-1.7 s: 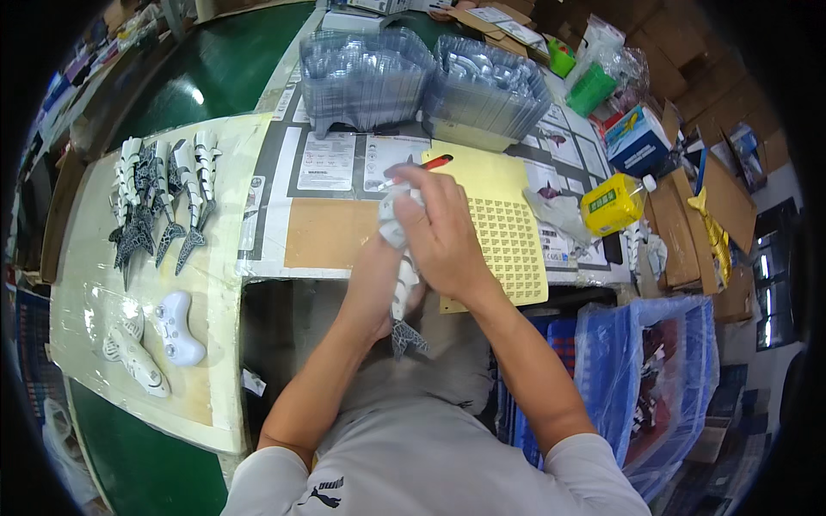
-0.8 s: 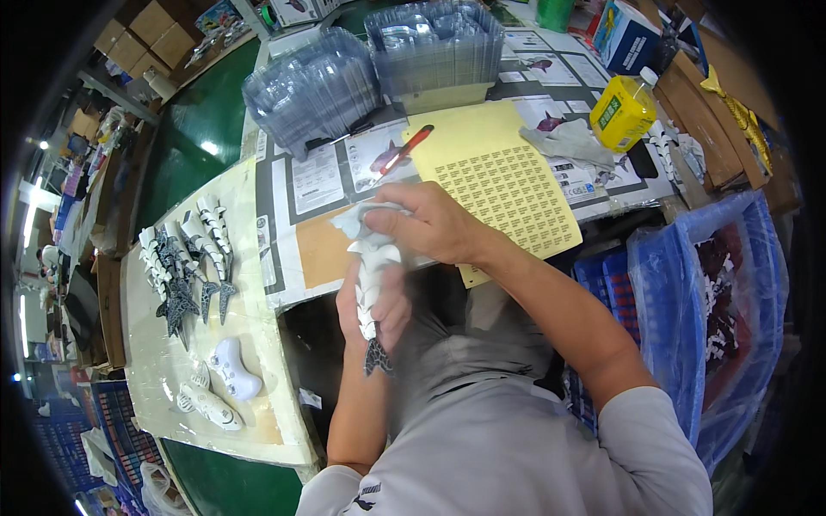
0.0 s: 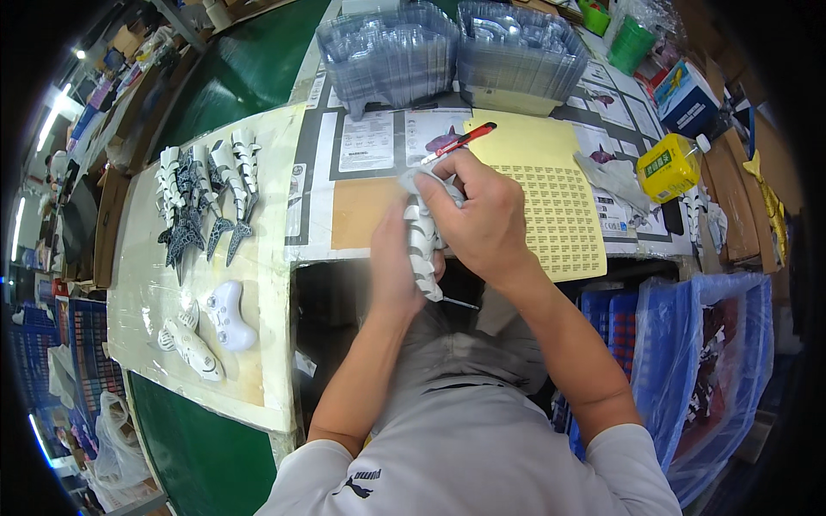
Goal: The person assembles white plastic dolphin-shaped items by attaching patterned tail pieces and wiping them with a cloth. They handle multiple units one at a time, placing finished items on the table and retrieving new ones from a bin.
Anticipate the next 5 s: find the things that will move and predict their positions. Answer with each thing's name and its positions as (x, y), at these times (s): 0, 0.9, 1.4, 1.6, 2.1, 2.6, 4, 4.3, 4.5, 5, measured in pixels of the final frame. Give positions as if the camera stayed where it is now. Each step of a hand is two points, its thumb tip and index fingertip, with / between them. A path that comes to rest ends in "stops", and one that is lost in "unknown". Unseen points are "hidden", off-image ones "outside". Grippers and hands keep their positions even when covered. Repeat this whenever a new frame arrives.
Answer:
light grey wiping cloth: (423, 184) (368, 200) (381, 310) (360, 294) (389, 215) (386, 230) (643, 336) (682, 432) (647, 449) (633, 436)
white segmented toy tail with patterned fin: (421, 243) (397, 245) (405, 213) (378, 210) (376, 230) (355, 214) hidden hidden hidden hidden
left hand: (395, 202)/(424, 210) (358, 198)/(389, 177) (360, 192)/(401, 196) (334, 194)/(389, 190) (349, 191)/(391, 176) (310, 178)/(359, 169) (168, 162)/(165, 165) unknown
right hand: (423, 187)/(437, 185) (401, 210)/(410, 198) (400, 288)/(396, 285) (391, 280)/(384, 277) (403, 197)/(405, 187) (386, 231)/(391, 225) (672, 334)/(657, 303) (682, 412)/(686, 405) (643, 436)/(649, 427) (629, 438)/(638, 429)

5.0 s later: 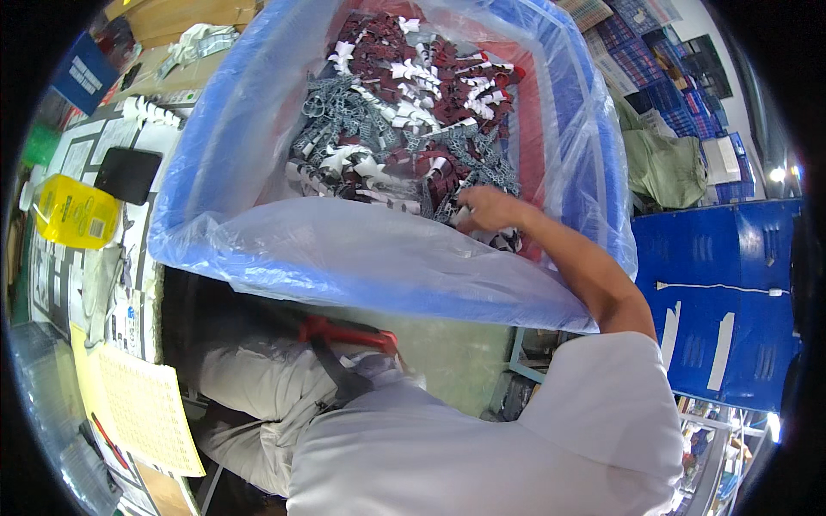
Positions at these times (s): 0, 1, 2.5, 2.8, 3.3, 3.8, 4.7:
light grey wiping cloth: (465, 217) (119, 505) outside outside outside outside (208, 463)
white segmented toy tail with patterned fin: hidden (169, 493) outside outside outside outside hidden
left hand: outside (136, 502)/(123, 468) outside/(162, 514) outside/(161, 514) outside outside unknown
right hand: (463, 226)/(460, 202) (98, 512)/(90, 494) outside/(167, 491) outside outside outside (178, 460)/(196, 461)

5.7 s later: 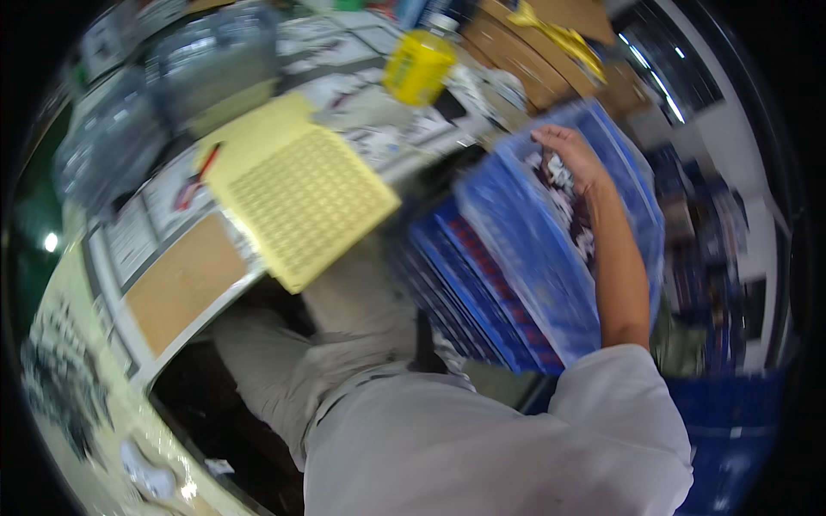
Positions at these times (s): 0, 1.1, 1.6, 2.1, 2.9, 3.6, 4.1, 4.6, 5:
light grey wiping cloth: hidden (597, 243) (572, 103) (309, 151) (257, 209) (283, 222) (273, 268) (309, 262) (316, 254)
white segmented toy tail with patterned fin: hidden (578, 228) (446, 127) (295, 212) (301, 217) (256, 213) (275, 202) (272, 229) (273, 229)
right hand: (534, 137)/(533, 142) (596, 222)/(594, 226) (560, 98)/(539, 92) (257, 136)/(259, 126) (228, 185)/(226, 145) (270, 204)/(251, 207) (251, 263)/(260, 265) (271, 272)/(290, 274) (284, 274)/(298, 275)

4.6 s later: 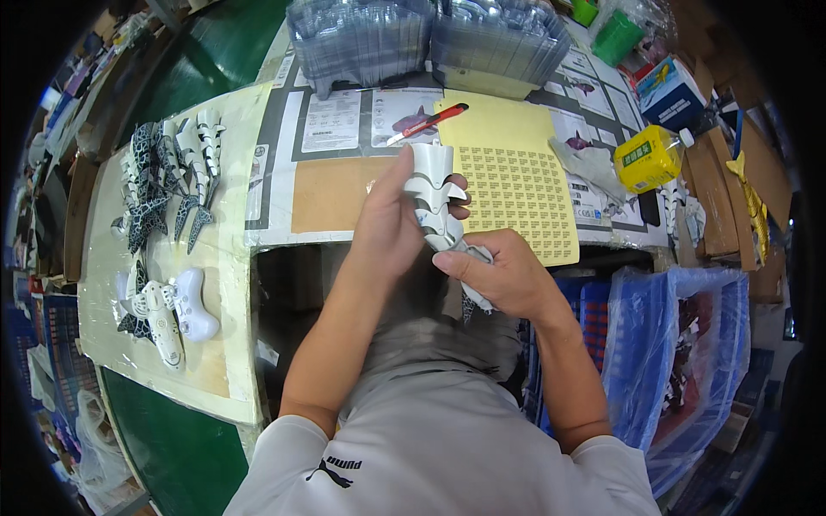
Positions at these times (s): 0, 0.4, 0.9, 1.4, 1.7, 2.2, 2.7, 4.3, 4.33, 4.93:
light grey wiping cloth: (478, 273) (488, 272) (496, 250) (481, 264) (476, 263) (465, 236) (678, 263) hidden hidden hidden
white segmented toy tail with patterned fin: (438, 210) (443, 211) (442, 191) (366, 138) (366, 139) (426, 165) (683, 210) (691, 214) stops
left hand: (397, 146)/(446, 155) (405, 149)/(453, 161) (393, 137)/(437, 138) (308, 100)/(357, 87) (304, 101)/(354, 86) (383, 104)/(416, 94) (499, 140)/(510, 142) (359, 154)/(369, 147) (356, 154)/(366, 147) (356, 173)/(370, 156)
right hand: (442, 260)/(450, 269) (453, 270)/(459, 277) (465, 238)/(462, 248) (469, 228)/(449, 250) (465, 232)/(447, 252) (467, 197)/(447, 203) (695, 217)/(672, 212) (636, 354)/(640, 353) (630, 354)/(634, 355) (647, 322)/(641, 331)

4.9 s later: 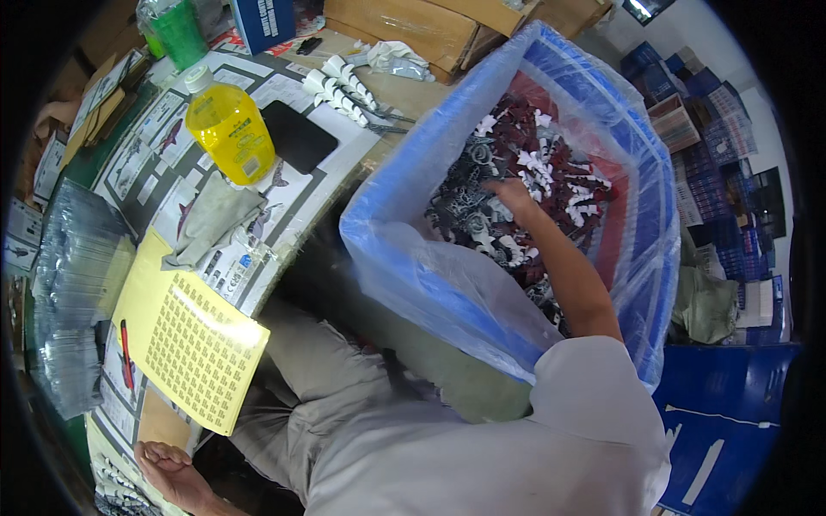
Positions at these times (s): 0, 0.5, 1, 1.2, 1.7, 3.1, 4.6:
light grey wiping cloth: hidden (375, 400) hidden hidden (116, 466) outside (113, 478)
white segmented toy tail with patterned fin: hidden (358, 190) (162, 459) (188, 466) (190, 453) (149, 452) (136, 437)
left hand: (141, 460)/(137, 433) (224, 372)/(260, 277) (120, 450)/(118, 428) (125, 442)/(118, 414) (143, 433)/(155, 405) (119, 453)/(121, 428) (142, 452)/(151, 424)
right hand: (482, 184)/(489, 192) (393, 244)/(408, 165) (154, 497)/(133, 488) (144, 494)/(113, 474) (80, 379)/(108, 375) (225, 485)/(242, 481) (89, 418)/(109, 415)

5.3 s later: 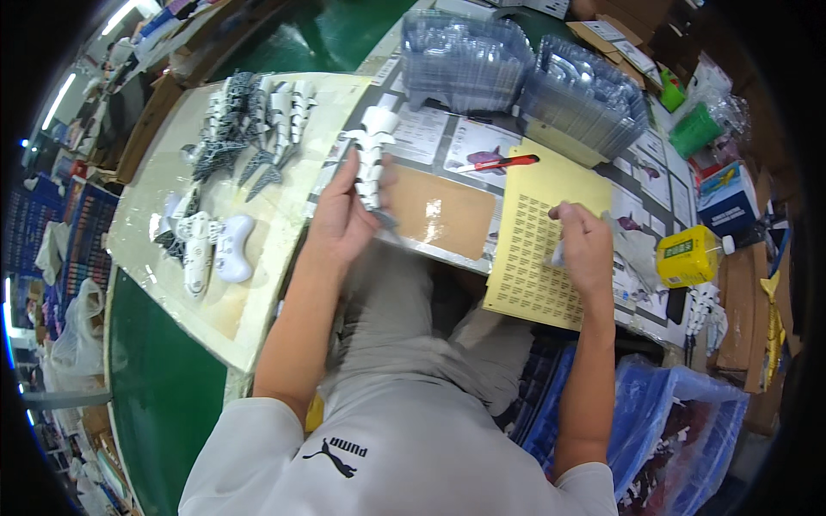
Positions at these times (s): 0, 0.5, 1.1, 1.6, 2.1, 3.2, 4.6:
light grey wiping cloth: (559, 252) (547, 238) (532, 221) stops
white segmented toy tail with patterned fin: (372, 161) (395, 161) (404, 173) stops
red utility knife: (503, 163) (492, 165) (416, 165) (407, 163) (406, 161) hidden hidden
left hand: (345, 149)/(386, 155) (369, 151)/(410, 158) (391, 173)/(413, 173) (396, 176)/(419, 174) stops
right hand: (566, 203)/(553, 219) (503, 169)/(501, 157) (426, 172)/(422, 162) (416, 170)/(411, 162) stops

